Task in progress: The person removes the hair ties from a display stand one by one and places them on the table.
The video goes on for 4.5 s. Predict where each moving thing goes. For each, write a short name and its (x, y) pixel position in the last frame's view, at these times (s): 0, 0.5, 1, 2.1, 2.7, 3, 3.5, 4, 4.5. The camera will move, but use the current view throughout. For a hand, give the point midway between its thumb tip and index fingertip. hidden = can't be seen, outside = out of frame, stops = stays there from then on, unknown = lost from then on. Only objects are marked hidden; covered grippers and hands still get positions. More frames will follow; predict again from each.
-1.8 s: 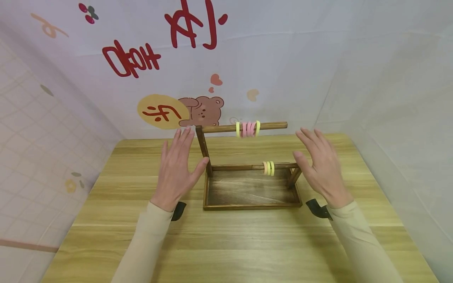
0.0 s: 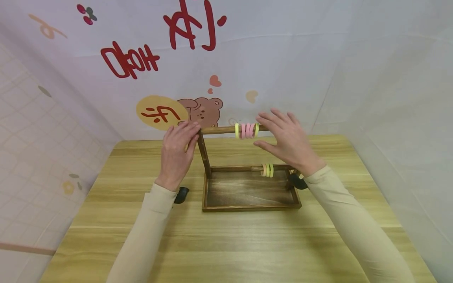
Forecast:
yellow hair tie: (256, 130) (256, 130) (257, 130) (263, 129) (269, 128) (271, 128) (276, 126) (279, 127) (285, 125)
right hand: (257, 131) (256, 130) (256, 130) (261, 129) (267, 128) (270, 128) (274, 127) (278, 127) (285, 125)

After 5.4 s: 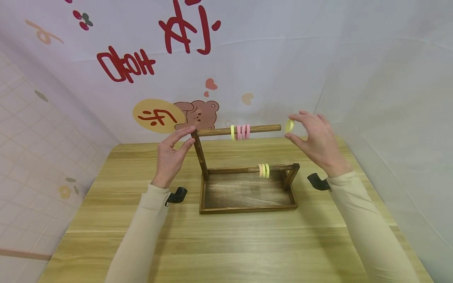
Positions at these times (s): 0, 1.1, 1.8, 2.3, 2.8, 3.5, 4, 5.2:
yellow hair tie: (290, 127) (286, 146) (270, 179) (260, 204) (250, 218) (241, 229) (230, 234) (210, 238)
right hand: (290, 127) (286, 147) (269, 180) (259, 206) (247, 222) (238, 233) (227, 238) (207, 242)

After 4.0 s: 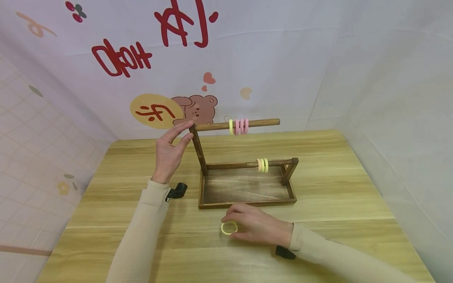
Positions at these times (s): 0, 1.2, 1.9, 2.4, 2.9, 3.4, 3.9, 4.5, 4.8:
yellow hair tie: (229, 228) (209, 232) stops
right hand: (226, 232) (206, 236) (208, 235) (208, 235) (210, 236) (214, 233) (216, 227) (219, 212) (224, 197)

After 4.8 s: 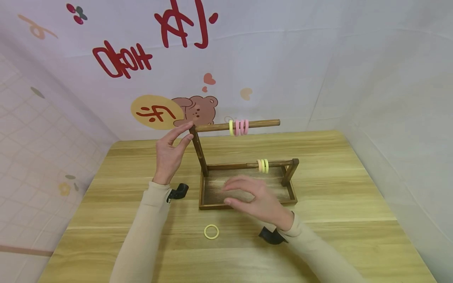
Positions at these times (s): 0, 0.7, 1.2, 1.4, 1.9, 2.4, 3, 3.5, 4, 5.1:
pink hair tie: (246, 127) (246, 127) (246, 127) (246, 127) (246, 127) (246, 127) (247, 127) (246, 128) (248, 127) (256, 125)
right hand: (224, 198) (244, 162) (254, 140) (256, 134) (253, 126) (248, 125) (246, 125) (245, 127) (246, 127) (254, 125)

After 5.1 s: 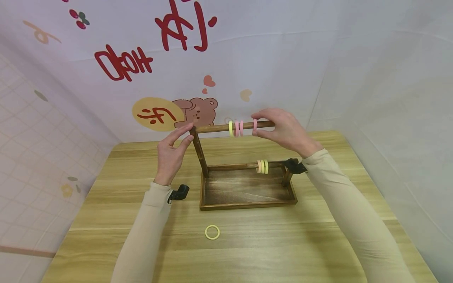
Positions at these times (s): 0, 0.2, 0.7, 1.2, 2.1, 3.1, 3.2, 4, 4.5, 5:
pink hair tie: (255, 126) (256, 126) (260, 124) (262, 123) (267, 123) (275, 122) (276, 122) (281, 124) (284, 125) (284, 129)
right hand: (253, 126) (255, 125) (258, 124) (260, 124) (265, 122) (273, 122) (274, 122) (280, 123) (283, 124) (284, 130)

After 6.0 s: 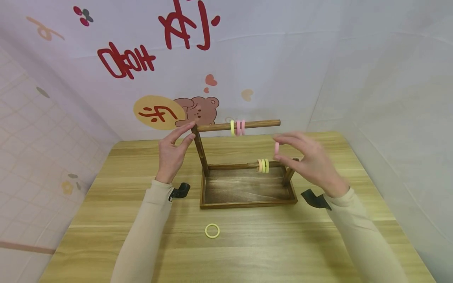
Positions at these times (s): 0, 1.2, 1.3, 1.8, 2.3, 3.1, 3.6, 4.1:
pink hair tie: (277, 149) (256, 183) (255, 187) (250, 200) (240, 212) (233, 225) (228, 229) (228, 228)
right hand: (277, 152) (255, 187) (254, 190) (248, 204) (238, 215) (231, 229) (227, 234) (225, 232)

